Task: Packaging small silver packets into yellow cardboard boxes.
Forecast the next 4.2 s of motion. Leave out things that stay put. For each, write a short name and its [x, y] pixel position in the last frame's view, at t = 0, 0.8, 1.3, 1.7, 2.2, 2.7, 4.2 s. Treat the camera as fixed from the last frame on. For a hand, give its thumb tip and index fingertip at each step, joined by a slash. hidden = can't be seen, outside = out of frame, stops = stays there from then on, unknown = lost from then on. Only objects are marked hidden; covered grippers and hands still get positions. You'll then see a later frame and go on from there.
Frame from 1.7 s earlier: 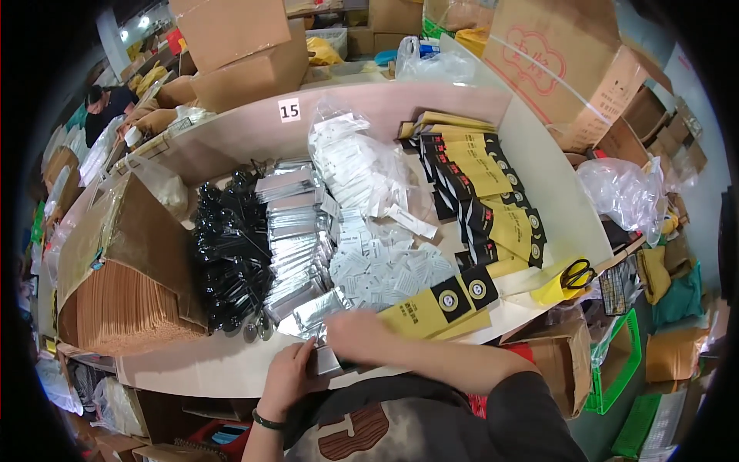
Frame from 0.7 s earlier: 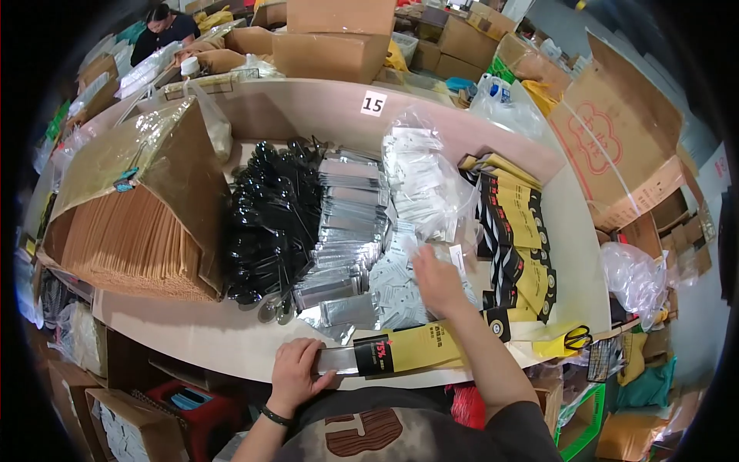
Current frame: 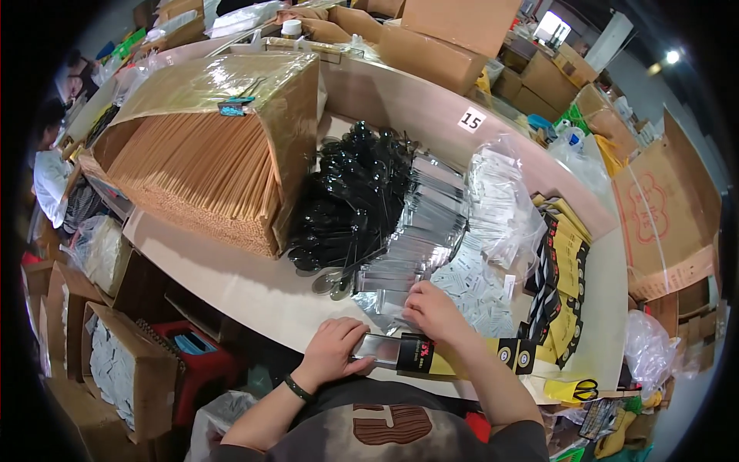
black plastic spoon: hidden hidden [377, 269] [380, 269] [376, 278] [354, 281] [362, 363]
silver foil packet: hidden [390, 302] [388, 303] [383, 299] [379, 304] [370, 306] [369, 348]
left hand: [371, 358]/[366, 329] [336, 277]/[333, 270] [373, 288]/[368, 272] [367, 285]/[366, 275] [363, 290]/[360, 282] [353, 297]/[343, 285] [344, 350]/[351, 344]
right hand: [410, 307]/[413, 305] [405, 316]/[408, 311] [405, 319]/[408, 315] [396, 306]/[398, 300] [394, 308]/[394, 300] [386, 317]/[384, 311] [385, 373]/[379, 351]

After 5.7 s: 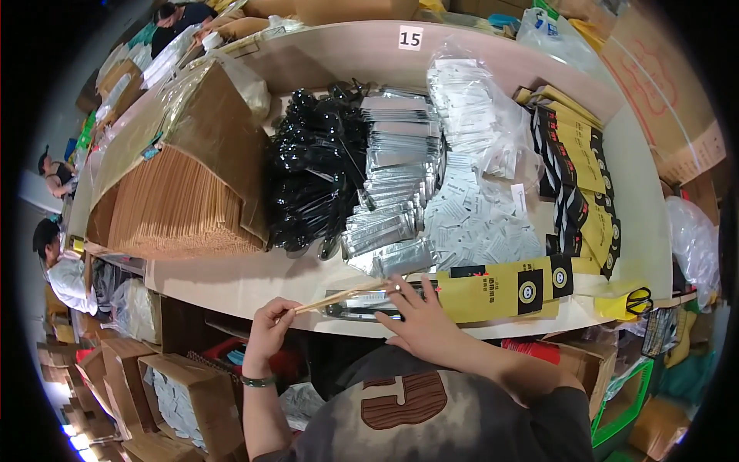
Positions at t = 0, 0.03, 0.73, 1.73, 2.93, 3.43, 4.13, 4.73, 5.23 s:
shiny metal loading tray: [349, 305] [349, 305] [349, 305] hidden [407, 293] [364, 329] [355, 314] stops
yellow and black pouch: [478, 295] [477, 293] [473, 307] [508, 280] hidden hidden hidden hidden hidden
yellow and black pouch: hidden hidden [509, 279] hidden [514, 296] [509, 286] [493, 304] [505, 304] [470, 311]
black plastic spoon: [360, 312] [360, 312] [383, 313] hidden hidden hidden hidden hidden hidden
pair of wooden chopsticks: [337, 298] [337, 302] [373, 290] hidden hidden hidden hidden hidden hidden
small white sachet: hidden hidden hidden hidden hidden hidden hidden [515, 198] [475, 221]
left hand: [295, 312]/[298, 311] [296, 313]/[297, 312] [371, 291]/[347, 284] [380, 311]/[378, 293] [377, 330]/[369, 302] [450, 341]/[453, 277] [424, 341]/[433, 276] [443, 340]/[455, 279] [378, 297]/[363, 262]
right hand: [391, 343]/[377, 314] [395, 344]/[382, 315] [401, 329]/[401, 306] [398, 320]/[393, 304] [439, 304]/[455, 306] [457, 327]/[450, 293] [542, 284]/[549, 275] [516, 205]/[520, 204] [449, 252]/[448, 248]

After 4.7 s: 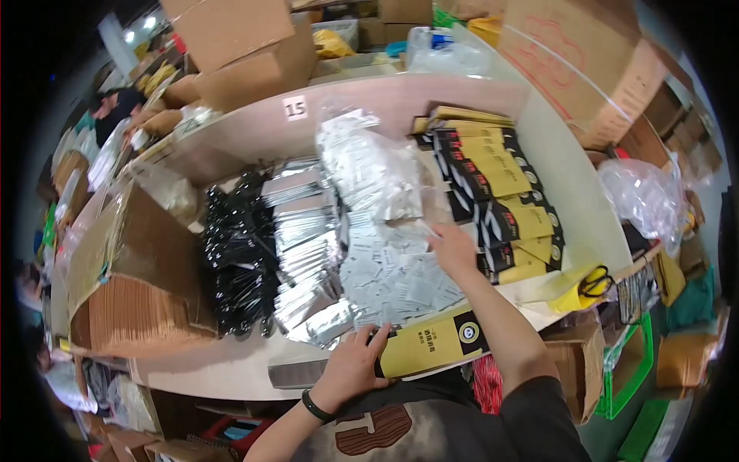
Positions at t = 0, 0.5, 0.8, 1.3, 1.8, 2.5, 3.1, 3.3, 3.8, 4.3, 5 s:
yellow and black pouch: [425, 344] [377, 365] [377, 365] [377, 365] [377, 365] [377, 365] [377, 365] [377, 365] [396, 357] [398, 348] [392, 347]
black plastic spoon: hidden hidden hidden hidden [219, 264] [259, 304] [269, 349] [257, 352] [281, 368] [295, 380] [295, 380]
silver foil packet: hidden hidden hidden hidden hidden [309, 313] [306, 316] [293, 319] [309, 372] stops
small white sachet: [428, 230] [391, 266] [367, 289] [379, 245] [374, 228] [327, 298] [312, 319] [306, 328] [317, 368] stops
left hand: [392, 383]/[386, 326] [319, 360]/[296, 334] [266, 340]/[260, 322] [254, 279]/[258, 268] [222, 288]/[221, 286] [282, 322]/[279, 320] [284, 363]/[285, 358] [272, 367]/[280, 360] [283, 381]/[278, 373] [237, 361]/[231, 354] [142, 327]/[139, 317]
right hand: [433, 235]/[437, 232] [376, 302]/[374, 298] [379, 296]/[380, 290] [378, 248]/[380, 247] [377, 252]/[379, 250] [350, 297]/[342, 289] [329, 310]/[328, 308] [315, 318]/[306, 306] [369, 382]/[358, 364] [368, 376]/[346, 370] [370, 380]/[347, 371]

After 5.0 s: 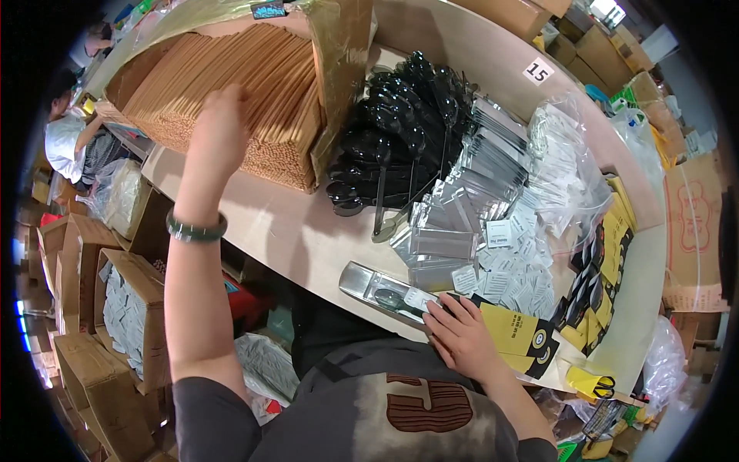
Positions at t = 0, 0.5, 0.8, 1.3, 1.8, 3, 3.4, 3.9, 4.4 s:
shiny metal loading tray: [375, 290] [375, 290] [375, 290] [375, 290] [375, 290] [430, 302] [484, 372] [423, 309] [412, 313]
yellow and black pouch: [506, 330] [507, 333] [506, 336] [509, 340] [511, 339] [542, 316] [579, 344] stops
yellow and black pouch: hidden hidden hidden hidden hidden [498, 351] [527, 343] [530, 343] [511, 338]
pair of wooden chopsticks: hidden [406, 251] [413, 323] [407, 327] [380, 299] hidden hidden hidden hidden
left hand: [234, 115]/[239, 102] [373, 291]/[364, 285] [363, 316]/[367, 308] [371, 315]/[369, 307] [333, 295]/[329, 292] [383, 306]/[385, 285] [429, 376]/[451, 352] [381, 326]/[388, 294] [397, 333]/[414, 289]
right hand: [435, 339]/[427, 318] [436, 339]/[429, 319] [435, 342]/[427, 327] [441, 349]/[432, 331] [441, 338]/[430, 321] [495, 307]/[501, 302] [456, 347]/[465, 322] [448, 322]/[456, 328] [520, 264]/[522, 261]

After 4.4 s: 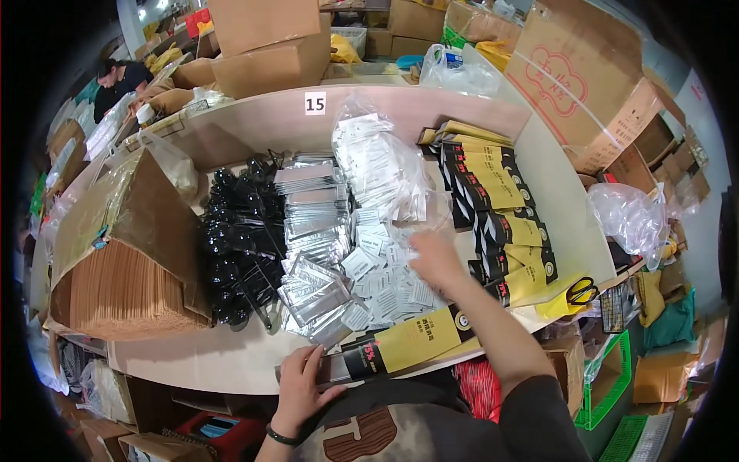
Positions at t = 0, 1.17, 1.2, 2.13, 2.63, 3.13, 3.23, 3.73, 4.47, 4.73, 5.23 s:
shiny metal loading tray: [328, 370] [313, 371] [309, 367] [309, 367] [309, 367] [309, 367] [309, 367] [309, 367] [309, 367] [309, 367] [320, 364]
yellow and black pouch: [413, 341] [413, 341] [413, 341] [413, 341] [412, 339] [420, 328] [410, 325] [424, 326] [414, 337] [421, 337] [445, 320]
black plastic spoon: hidden hidden hidden [261, 344] [313, 375] hidden hidden hidden [317, 371] hidden hidden
pair of wooden chopsticks: hidden hidden hidden hidden hidden hidden hidden hidden [305, 358] [331, 351] hidden
silver foil packet: hidden hidden hidden [300, 294] [321, 367] hidden hidden hidden [320, 363] hidden hidden
small white sachet: hidden [347, 280] [338, 290] [291, 303] hidden hidden hidden hidden hidden hidden hidden
left hand: [341, 387]/[324, 349] [279, 371]/[274, 360] [276, 365]/[272, 354] [256, 365]/[255, 359] [301, 378]/[296, 377] [136, 259]/[126, 262] [134, 258]/[126, 271] [139, 296]/[139, 298] [302, 366]/[281, 358] [328, 365]/[319, 344] [305, 369]/[303, 361]
right hand: [408, 266]/[410, 261] [349, 285]/[350, 281] [344, 293]/[344, 290] [314, 325]/[307, 317] [350, 370]/[341, 353] [311, 372]/[314, 366] [303, 369]/[306, 362] [323, 367]/[322, 360] [350, 378]/[342, 364] stops

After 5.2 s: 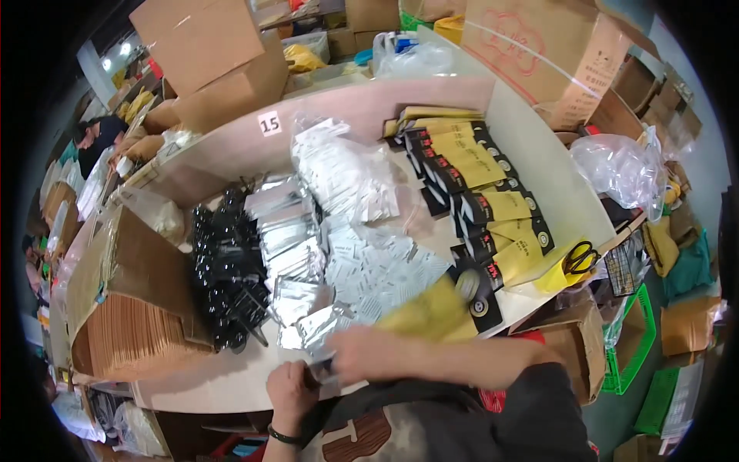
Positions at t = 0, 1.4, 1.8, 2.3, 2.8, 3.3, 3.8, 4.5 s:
shiny metal loading tray: [322, 371] [346, 377] [335, 374] [328, 376] stops
yellow and black pouch: hidden [428, 323] [400, 335] [400, 335] [400, 335] [400, 335] [400, 335] [426, 329]
silver foil packet: hidden hidden hidden hidden hidden [315, 321] [295, 334] [330, 371]
small white sachet: hidden hidden hidden [408, 236] [324, 319] [310, 325] [297, 331] hidden
left hand: [309, 378]/[304, 371] [328, 398]/[317, 372] [329, 365]/[314, 344] [329, 316]/[316, 312] [324, 328]/[321, 322] [250, 323]/[250, 313] [241, 319]/[241, 313] [294, 381]/[297, 370]
right hand: [347, 377]/[344, 367] [369, 351]/[381, 349] [364, 238]/[370, 242] [409, 234]/[415, 233] [340, 317]/[337, 310] [335, 324]/[331, 321] [316, 341]/[314, 335] [363, 380]/[341, 375]

